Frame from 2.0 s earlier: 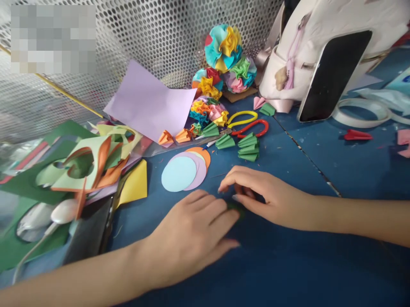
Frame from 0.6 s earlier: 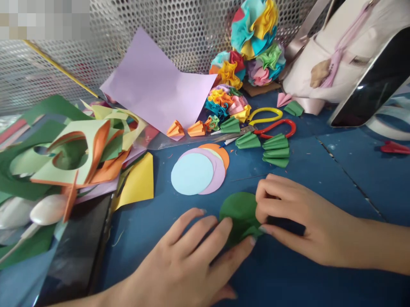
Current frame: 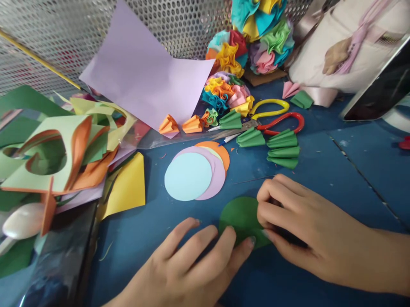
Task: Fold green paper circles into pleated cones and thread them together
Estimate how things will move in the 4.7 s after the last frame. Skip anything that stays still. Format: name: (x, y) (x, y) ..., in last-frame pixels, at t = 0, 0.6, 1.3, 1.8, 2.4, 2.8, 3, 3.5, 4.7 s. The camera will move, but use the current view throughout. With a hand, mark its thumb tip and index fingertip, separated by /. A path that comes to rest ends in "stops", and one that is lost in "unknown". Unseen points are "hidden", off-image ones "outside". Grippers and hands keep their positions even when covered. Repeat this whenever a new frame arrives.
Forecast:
dark green paper circle: (244, 222) (244, 223) (256, 230) (270, 246) (259, 266) (256, 271) (255, 271) (264, 269) (261, 262)
left hand: (239, 299)/(249, 246) outside/(237, 268) outside/(271, 258) (264, 258)/(258, 254) (234, 243)/(266, 234) (228, 251)/(279, 254) (231, 254)/(275, 260) (254, 300)/(283, 281) outside/(280, 271)
right hand: (267, 225)/(273, 233) (268, 228)/(270, 232) (280, 228)/(271, 227) (278, 257)/(269, 245) (295, 301)/(303, 287) (298, 286)/(306, 292) (298, 282)/(305, 291) (317, 273)/(320, 289) (309, 289)/(310, 291)

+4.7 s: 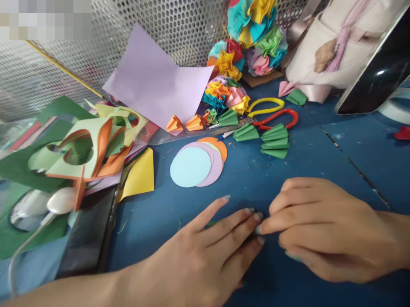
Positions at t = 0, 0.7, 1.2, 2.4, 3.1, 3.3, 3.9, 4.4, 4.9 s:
dark green paper circle: (247, 232) (238, 232) (232, 234) (233, 234) (234, 240) (234, 237) (222, 230) (247, 230) (250, 227)
left hand: (247, 279)/(264, 241) outside/(257, 278) outside/(262, 282) outside/(262, 283) (231, 257)/(233, 227) (230, 257)/(235, 228) (226, 246)/(227, 217) (218, 234)/(236, 205) (225, 251)/(234, 238)
right hand: (281, 246)/(283, 250) (278, 273)/(280, 262) (274, 269)/(260, 252) (278, 256)/(250, 232) (267, 264)/(257, 233) (255, 261)/(247, 218) (244, 230)/(250, 230) (254, 223)/(243, 208) (262, 216)/(236, 208)

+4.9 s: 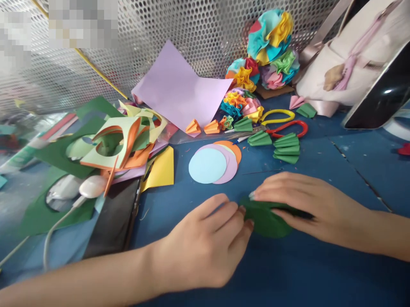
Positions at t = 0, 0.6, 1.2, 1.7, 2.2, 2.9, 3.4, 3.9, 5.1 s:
left hand: (245, 235)/(250, 227) (242, 243)/(245, 221) (240, 241)/(247, 225) (243, 243)/(246, 237) (238, 253)/(255, 246) (254, 266)/(255, 242) (256, 274)/(262, 237) (255, 274)/(258, 243) (244, 238)/(264, 214)
right hand: (276, 210)/(253, 201) (283, 210)/(253, 202) (286, 208)/(251, 205) (288, 206)/(250, 209) (281, 211)/(247, 212) (311, 260)/(278, 219) (328, 261)/(293, 222) (272, 248)/(246, 205) (286, 223)/(282, 216)

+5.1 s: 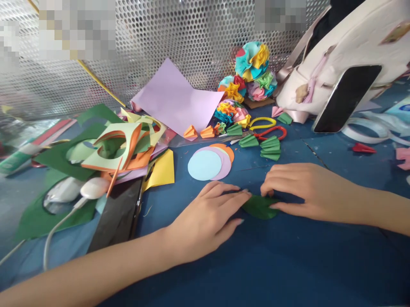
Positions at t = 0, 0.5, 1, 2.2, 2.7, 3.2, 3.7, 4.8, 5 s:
dark green paper circle: (259, 206) (259, 211) (255, 207) (247, 197) (247, 197) (248, 198) (247, 201) stops
left hand: (240, 220)/(255, 198) (242, 221)/(257, 214) (232, 209)/(233, 218) (245, 235)/(261, 220) (244, 233)/(261, 221) (243, 237)/(260, 224) (250, 259)/(252, 229) (256, 270)/(253, 227) (251, 277)/(246, 230)
right hand: (272, 205)/(269, 201) (268, 207)/(254, 199) (275, 214)/(264, 208) (257, 192)/(256, 189) (256, 192)/(255, 188) (256, 193)/(256, 189) stops

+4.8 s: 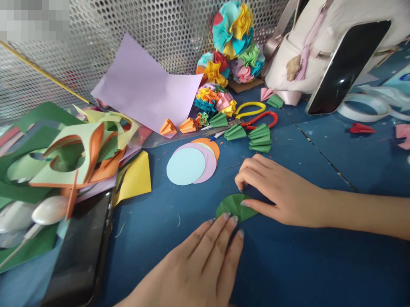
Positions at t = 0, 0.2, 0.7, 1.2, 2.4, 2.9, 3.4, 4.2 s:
dark green paper circle: (235, 207) (236, 211) (241, 208) (255, 210) (248, 203) (241, 216) (240, 205) (245, 217)
left hand: (246, 300)/(242, 240) outside/(234, 246) (246, 272)/(246, 227) (269, 269)/(269, 216) (242, 210)/(231, 181) (251, 225)/(244, 188) (240, 218)/(235, 172) (251, 228)/(239, 226)
right hand: (245, 200)/(245, 194) (245, 202)/(246, 195) (246, 200)/(247, 192) (257, 187)/(246, 190) (258, 235)/(256, 205) (249, 228)/(252, 220) (246, 214)/(250, 207) (249, 216)/(265, 224)

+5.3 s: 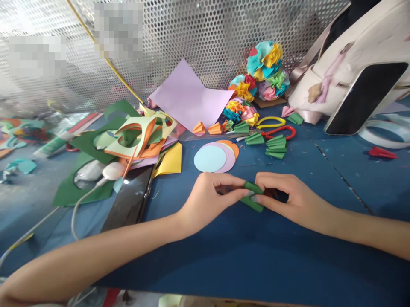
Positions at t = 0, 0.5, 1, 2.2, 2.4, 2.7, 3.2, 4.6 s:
dark green paper circle: (252, 196) (253, 199) (254, 194) (252, 181) (253, 182) (255, 182) (254, 188) (254, 191)
left hand: (251, 191)/(253, 189) (248, 191)/(253, 199) (253, 196)/(248, 199) (245, 174)/(254, 187) (248, 180)/(255, 186) (250, 191)/(258, 189) (254, 194)/(251, 191) (252, 189)/(256, 189)
right hand: (254, 198)/(269, 205) (254, 199)/(269, 205) (259, 187)/(273, 201) (263, 183)/(258, 180) (263, 184)/(258, 177) (268, 182)/(266, 174) (269, 185)/(266, 176) (259, 198)/(256, 202)

